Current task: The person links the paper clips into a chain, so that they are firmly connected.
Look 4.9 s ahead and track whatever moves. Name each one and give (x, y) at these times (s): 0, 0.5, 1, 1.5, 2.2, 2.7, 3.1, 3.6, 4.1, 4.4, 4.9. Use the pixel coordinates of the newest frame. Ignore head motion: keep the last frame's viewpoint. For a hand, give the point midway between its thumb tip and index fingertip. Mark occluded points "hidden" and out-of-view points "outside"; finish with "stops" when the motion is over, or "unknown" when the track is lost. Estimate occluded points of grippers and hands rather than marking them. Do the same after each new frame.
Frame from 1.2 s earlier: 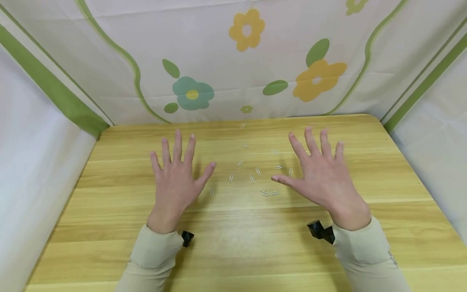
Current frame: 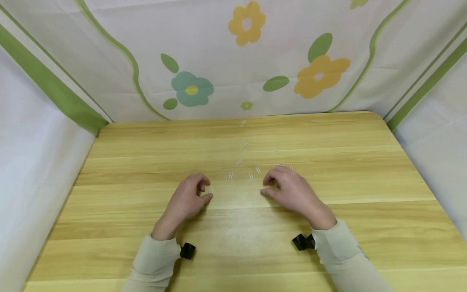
white paper clip: (211, 191) (211, 189) (211, 188) (211, 188) (217, 181) (227, 173) (232, 172) (237, 171) (241, 170) (244, 170) (248, 172)
white paper clip: (262, 191) (262, 191) (261, 191) (261, 190) (260, 184) (255, 171) (254, 168) stops
left hand: (209, 193) (211, 192) (210, 191) (210, 190) (219, 184) (227, 175) (233, 176) (238, 173) (241, 172) (245, 171) (249, 174)
right hand: (264, 191) (263, 193) (263, 192) (263, 193) (260, 186) (258, 172) (258, 167) (255, 163) stops

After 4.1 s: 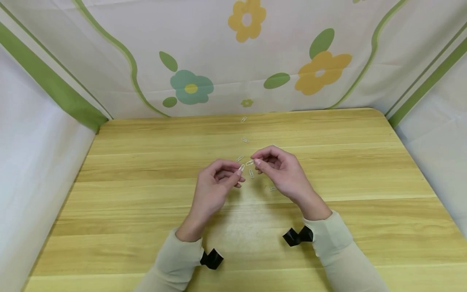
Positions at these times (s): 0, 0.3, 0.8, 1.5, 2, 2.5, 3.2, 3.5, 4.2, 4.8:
white paper clip: (241, 169) (244, 168) (248, 170) (248, 170) (250, 170) (250, 170) (250, 169) (252, 169) (251, 169) hidden
left hand: (241, 170) (244, 170) (249, 172) (248, 172) (249, 172) (251, 171) stops

